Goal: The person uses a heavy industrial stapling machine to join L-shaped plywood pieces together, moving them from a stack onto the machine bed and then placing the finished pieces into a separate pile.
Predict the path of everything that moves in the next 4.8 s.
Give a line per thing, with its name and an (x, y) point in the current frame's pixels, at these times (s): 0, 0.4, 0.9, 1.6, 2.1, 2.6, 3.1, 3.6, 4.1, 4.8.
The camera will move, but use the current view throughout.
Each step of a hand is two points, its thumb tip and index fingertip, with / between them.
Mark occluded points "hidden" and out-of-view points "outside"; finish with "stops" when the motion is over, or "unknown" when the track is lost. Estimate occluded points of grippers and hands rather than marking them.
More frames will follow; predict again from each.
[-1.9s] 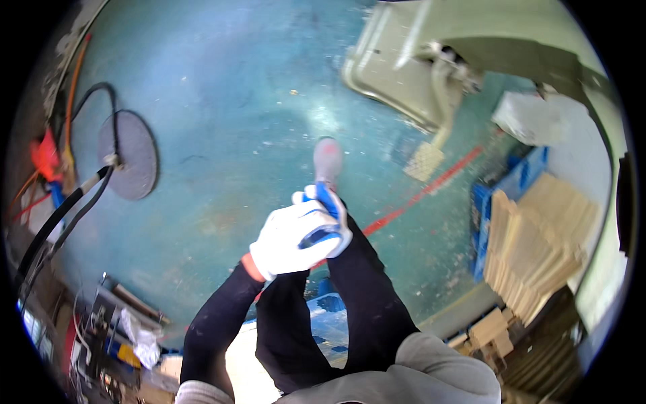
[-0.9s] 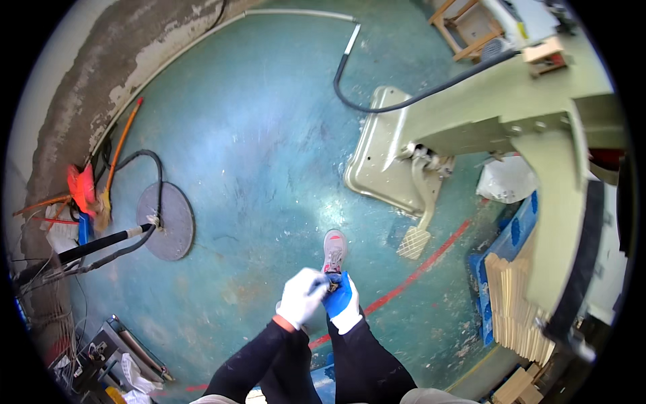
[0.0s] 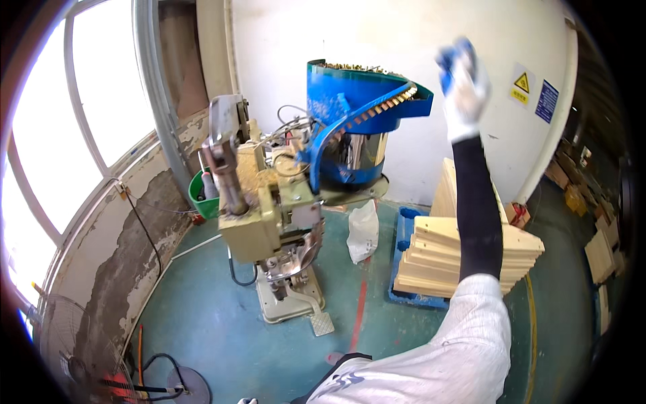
L-shaped plywood panel: hidden hidden hidden hidden hidden outside outside (313, 402) (369, 366) (370, 369)
left hand: (258, 395)/(255, 395) (314, 403)/outside unknown
right hand: (459, 55)/(454, 41) (265, 114)/(257, 111) outside unknown

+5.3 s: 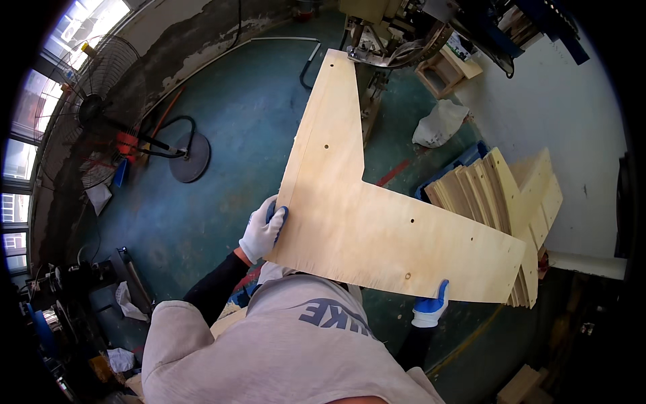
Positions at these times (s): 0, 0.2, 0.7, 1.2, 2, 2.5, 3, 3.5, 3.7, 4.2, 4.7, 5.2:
L-shaped plywood panel: (365, 227) (372, 224) (376, 218) (376, 218) (379, 215) (381, 132) (381, 131) (381, 132) (382, 134) (380, 131) (313, 115) (309, 80)
left hand: (283, 210)/(284, 197) (297, 198)/(292, 176) (329, 131)/(322, 109) (323, 140)/(318, 117) (308, 168)/(305, 144) (316, 83)/(319, 71) (321, 82)/(322, 70) (322, 86)/(323, 75) (318, 92)/(315, 78) (307, 104)/(303, 87) (230, 104)/(226, 90) (239, 62)/(240, 51)
right hand: (448, 281)/(440, 267) (448, 282)/(440, 268) (452, 276)/(442, 263) (453, 275)/(442, 263) (458, 274)/(450, 260) (460, 203)/(452, 192) (461, 200)/(451, 190) (461, 197)/(450, 187) (459, 200)/(449, 189) (457, 197)/(448, 185) (410, 165)/(399, 156) (397, 143)/(393, 134)

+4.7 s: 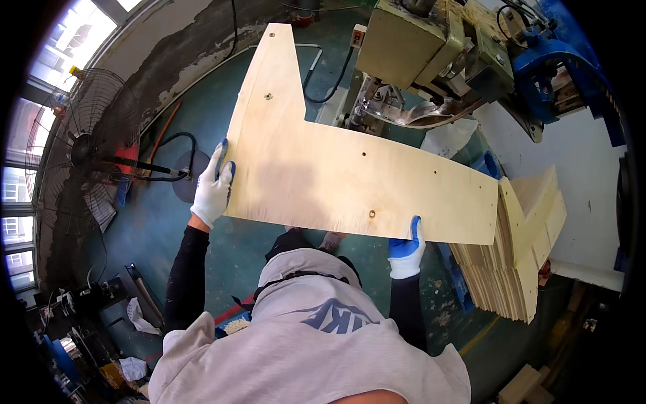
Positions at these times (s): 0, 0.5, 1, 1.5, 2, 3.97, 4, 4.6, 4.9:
L-shaped plywood panel: (323, 174) (316, 130) (319, 123) (318, 119) (247, 125) (256, 98) (254, 98) (232, 107) (240, 104)
left hand: (231, 164)/(224, 144) (235, 106)/(235, 89) (245, 100)/(245, 82) (244, 95)/(244, 78) (173, 106)/(174, 91) (192, 77)/(190, 87) (191, 74)/(189, 85) (146, 86)/(142, 98) (154, 81)/(150, 92)
right hand: (421, 219)/(410, 206) (409, 199)/(405, 187) (411, 190)/(404, 178) (447, 209)/(439, 192) (384, 200)/(375, 185) (461, 228)/(462, 220) (457, 230)/(458, 221) (398, 189)/(401, 183) (401, 192)/(406, 188)

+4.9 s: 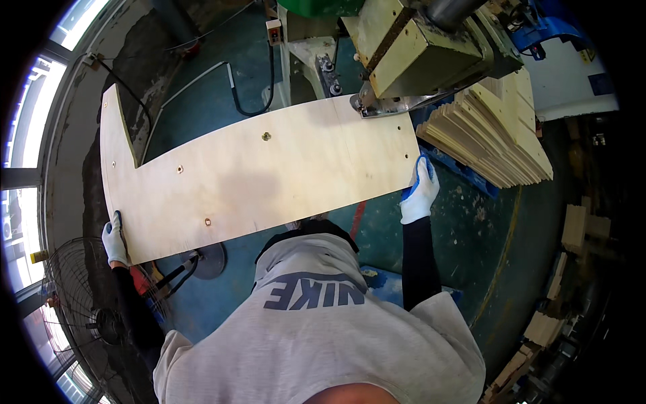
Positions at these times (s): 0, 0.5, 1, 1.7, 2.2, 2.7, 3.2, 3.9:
L-shaped plywood panel: (228, 180) (226, 177) (225, 178) (197, 190) (201, 190) (201, 188) (191, 176) (192, 174)
left hand: (116, 214)/(121, 227) (118, 208)/(121, 223) (117, 209)/(120, 224) (110, 230)/(116, 242) (110, 232)/(117, 242) (108, 230)/(116, 240) (105, 226)/(114, 238) (106, 219)/(113, 232)
right hand: (421, 161)/(420, 153) (416, 160)/(415, 154) (420, 159)/(417, 154) (386, 140)/(387, 134) (387, 140)/(388, 133) (358, 169)/(353, 167) (347, 145)/(343, 152) (346, 144)/(343, 155)

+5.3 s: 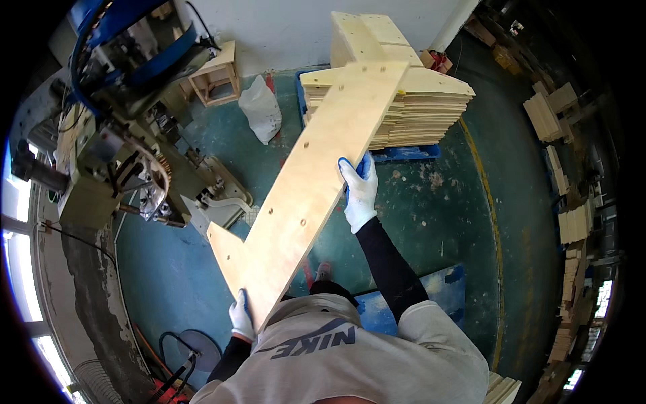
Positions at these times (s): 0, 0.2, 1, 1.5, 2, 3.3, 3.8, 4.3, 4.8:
L-shaped plywood panel: (293, 207) (343, 141) (370, 55) (361, 63) (367, 56) hidden hidden hidden hidden
L-shaped plywood panel: hidden hidden hidden hidden hidden outside outside (491, 364) (431, 377)
left hand: (241, 290)/(249, 293) (298, 245)/(300, 246) (356, 64)/(340, 56) (354, 67)/(332, 57) (369, 67)/(356, 57) (428, 237)/(427, 234) (430, 289)/(430, 287) (486, 353)/(495, 363) (421, 366)/(423, 368)
right hand: (340, 169)/(350, 154) (351, 169)/(354, 155) (390, 58)/(383, 57) (411, 71)/(420, 67) (409, 71)/(416, 63) outside outside (428, 395)/(444, 390) (400, 351)/(393, 373)

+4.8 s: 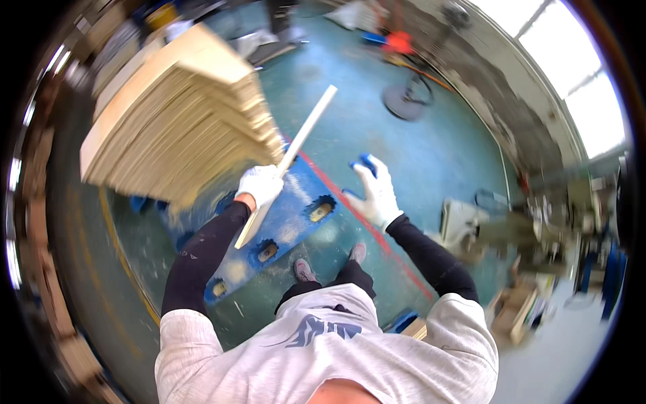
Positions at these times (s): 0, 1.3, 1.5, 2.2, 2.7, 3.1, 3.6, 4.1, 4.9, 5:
L-shaped plywood panel: (283, 170) (554, 257) (518, 277) (534, 240) (529, 244) (530, 248) (531, 243) (532, 240) (526, 249) (527, 250)
left hand: (285, 181)/(275, 178) (496, 161)/(496, 170) (501, 178)/(501, 183) (527, 182)/(528, 186) (525, 186)/(528, 189) (520, 175)/(517, 180) (525, 173)/(523, 178) (527, 170)/(522, 176) (527, 186)/(521, 189) (528, 190)/(522, 193)
right hand: (350, 199)/(354, 169) (529, 356)/(529, 367) (467, 353)/(468, 356) (489, 291)/(489, 290) (488, 294)/(487, 295) (488, 300)/(487, 299) (489, 299)/(487, 299) (489, 297)/(486, 297) (483, 301)/(482, 305) (484, 303)/(482, 306)

